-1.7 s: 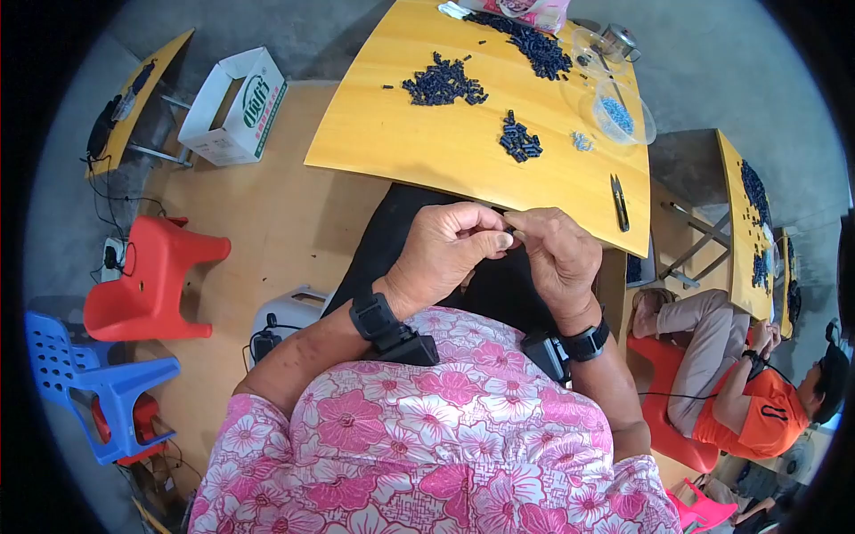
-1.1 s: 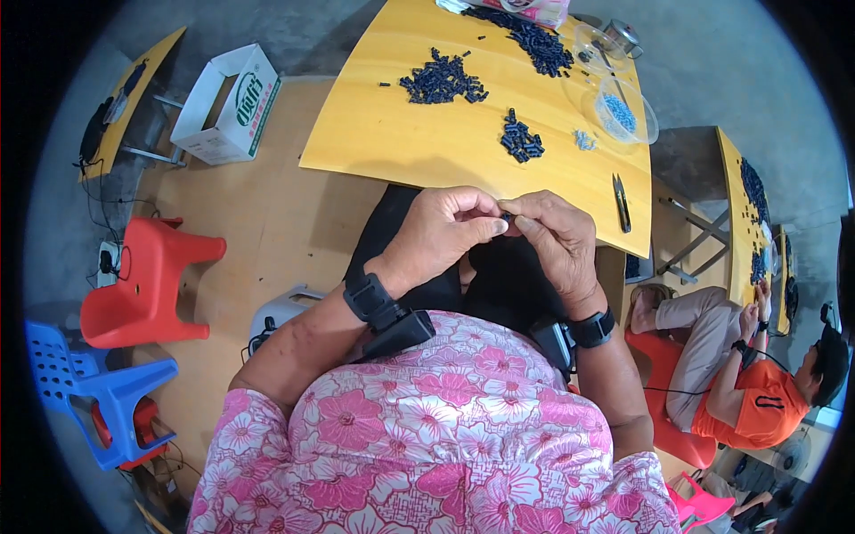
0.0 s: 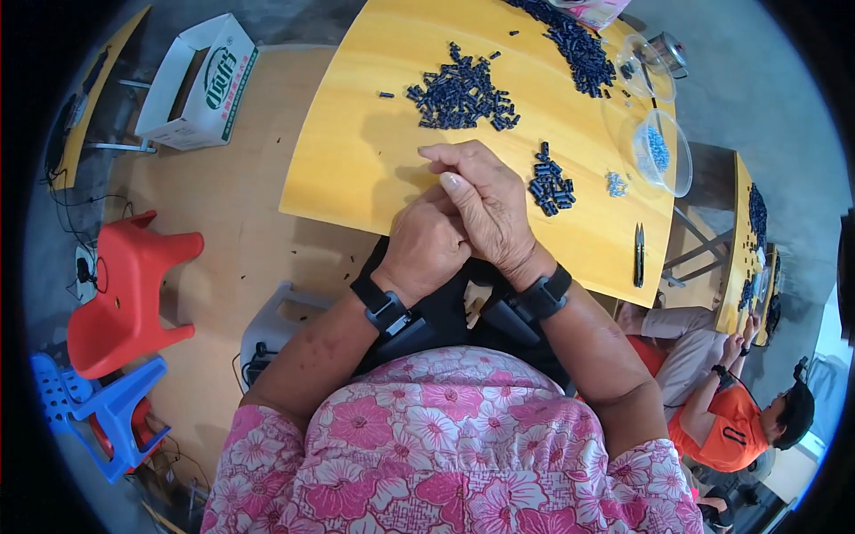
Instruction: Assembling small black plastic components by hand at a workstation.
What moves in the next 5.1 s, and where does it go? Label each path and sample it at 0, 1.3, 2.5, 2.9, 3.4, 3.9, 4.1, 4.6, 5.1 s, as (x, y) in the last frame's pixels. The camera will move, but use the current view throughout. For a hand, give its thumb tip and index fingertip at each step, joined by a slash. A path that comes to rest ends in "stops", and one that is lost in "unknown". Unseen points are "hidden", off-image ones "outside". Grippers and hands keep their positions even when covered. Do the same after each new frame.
small black plastic component: hidden hidden (533, 265) (540, 270) (654, 325) hidden hidden hidden hidden
left hand: (482, 225)/(479, 213) (481, 223)/(477, 201) (528, 273)/(520, 276) (530, 269)/(530, 269) (496, 250)/(499, 245) (473, 227)/(479, 222) (467, 211)/(473, 208) (469, 222)/(474, 218) (473, 224)/(476, 221)
right hand: (445, 175)/(429, 153) (422, 207)/(425, 171) (525, 282)/(539, 260) (537, 286)/(549, 261) (645, 333)/(652, 319) (605, 301)/(607, 292) (594, 254)/(593, 244) (547, 147)/(546, 140) (542, 152)/(554, 154)

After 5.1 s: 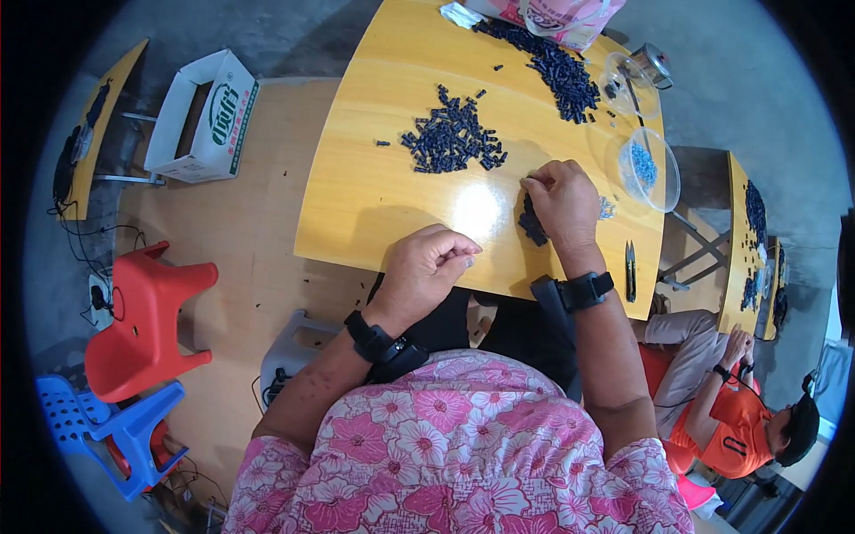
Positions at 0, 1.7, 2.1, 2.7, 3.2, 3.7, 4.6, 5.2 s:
small black plastic component: (524, 183) (451, 219) (451, 218) (459, 226) (486, 241) (498, 247) (501, 252) (496, 269)
left hand: (467, 257)/(470, 254) (441, 220)/(438, 214) (440, 220)/(438, 213) (447, 231)/(446, 225) (473, 245)/(475, 240) (487, 256)/(487, 244) (491, 259)/(495, 249) (486, 273)/(489, 265)
right hand: (530, 181)/(541, 182) (461, 224)/(457, 216) (458, 224)/(458, 216) (480, 231)/(475, 218) (494, 250)/(492, 235) (501, 253)/(497, 243) (506, 256)/(504, 244) (504, 277)/(503, 269)

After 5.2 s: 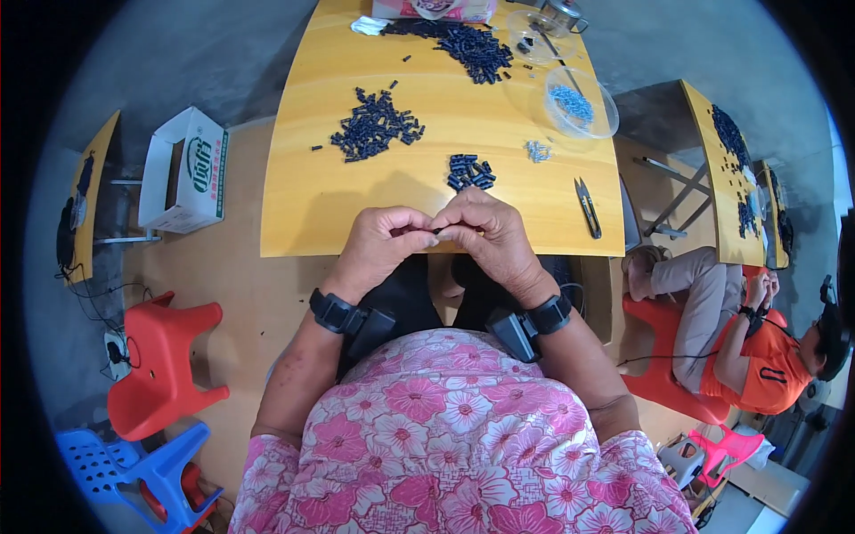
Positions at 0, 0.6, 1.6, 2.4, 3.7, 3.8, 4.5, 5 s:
small black plastic component: (436, 231) (425, 214) (425, 216) (427, 212) (442, 211) stops
tiny pale blue part: hidden hidden hidden (540, 171) (442, 207) (441, 207) (438, 204) (435, 201)
left hand: (429, 238)/(432, 231) (421, 223)/(417, 215) (423, 223)/(419, 216) (423, 221)/(421, 214) (438, 219)/(433, 213) stops
right hand: (442, 235)/(438, 227) (547, 175)/(549, 173) (547, 176)/(547, 172) (547, 177)/(546, 175) (455, 210)/(449, 200) (455, 210)/(448, 201) (448, 214)/(444, 203) (452, 205)/(430, 193)

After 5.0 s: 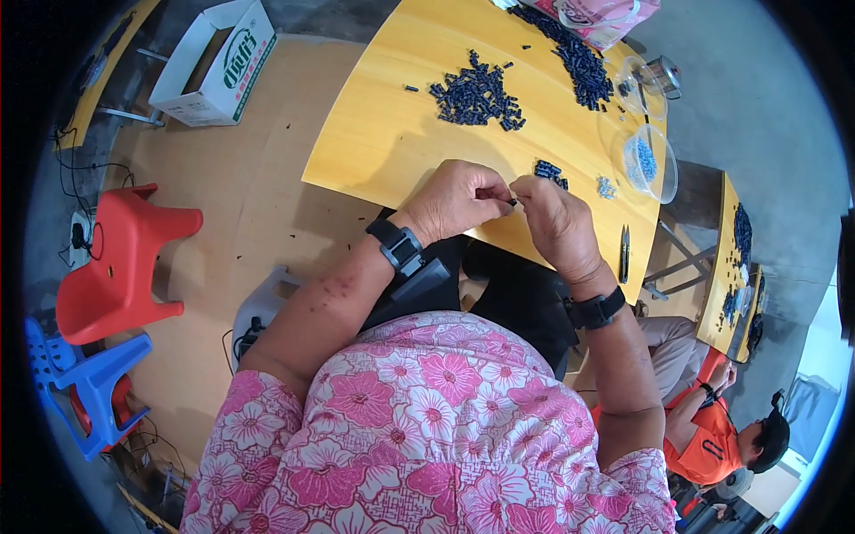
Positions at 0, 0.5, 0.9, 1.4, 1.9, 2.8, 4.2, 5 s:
right hand: (526, 206)/(515, 187) (516, 215)/(502, 192) (517, 213)/(517, 194) (511, 212)/(511, 190) (516, 226)/(516, 206) (545, 215)/(549, 206) (534, 138)/(532, 130) (539, 130)/(534, 124)

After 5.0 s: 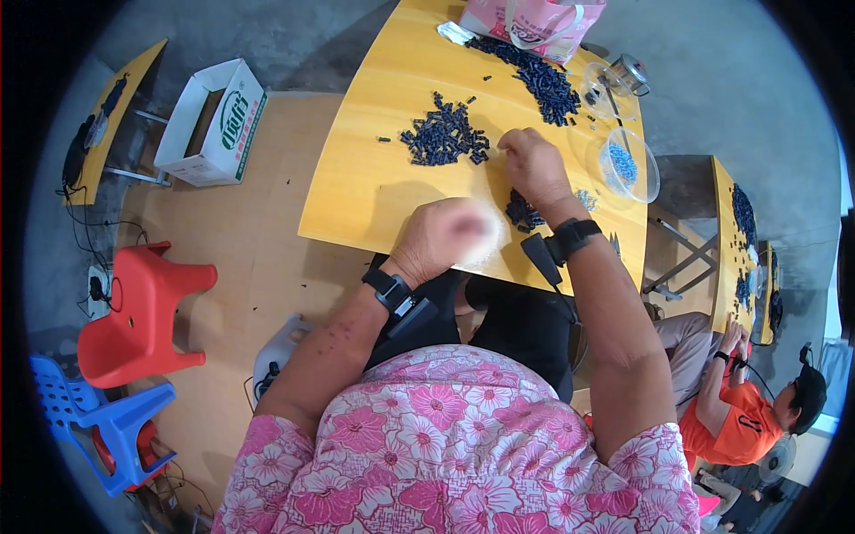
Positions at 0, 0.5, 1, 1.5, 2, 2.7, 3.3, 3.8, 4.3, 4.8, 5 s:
small black plastic insert: hidden (527, 201) (503, 212) (498, 222) stops
right hand: (511, 155)/(505, 149) (530, 196)/(518, 193) (512, 213)/(500, 205) (506, 225)/(495, 218) (505, 225)/(494, 220) (505, 225)/(495, 220) (509, 234)/(493, 225) (502, 230)/(494, 217) (499, 220)/(491, 220) (497, 219)/(489, 227) (495, 220)/(488, 229)

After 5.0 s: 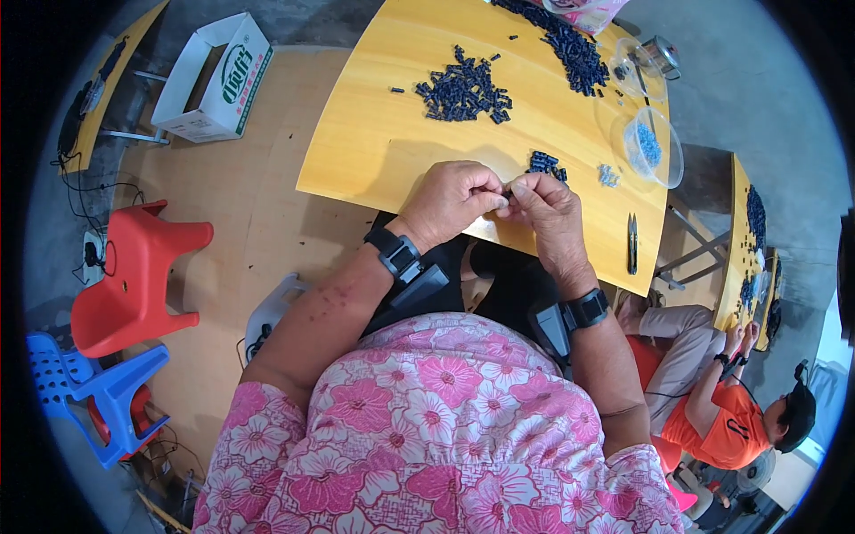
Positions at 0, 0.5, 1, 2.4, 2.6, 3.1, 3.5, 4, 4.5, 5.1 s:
small black plastic component: (506, 195) (510, 194) (507, 195) hidden hidden hidden hidden (500, 229) (521, 245) (582, 260)
small black plastic insert: (510, 192) (514, 191) (510, 193) hidden hidden hidden hidden (498, 221) (521, 235) (584, 251)
left hand: (492, 197)/(492, 197) (495, 201)/(494, 196) (494, 202)/(493, 200) (493, 228)/(491, 207) (490, 234)/(489, 217) (493, 235)/(491, 220) (491, 225)/(494, 205) (494, 237)/(493, 239) (511, 237)/(508, 244) (515, 232)/(518, 235)
right hand: (514, 187)/(506, 196) (521, 188)/(508, 192) (519, 188)/(508, 195) (436, 208)/(447, 169) (432, 217)/(446, 171) (430, 219)/(444, 170) (445, 189)/(448, 162) (503, 244)/(502, 215) (514, 258)/(520, 231) (578, 274)/(585, 249)

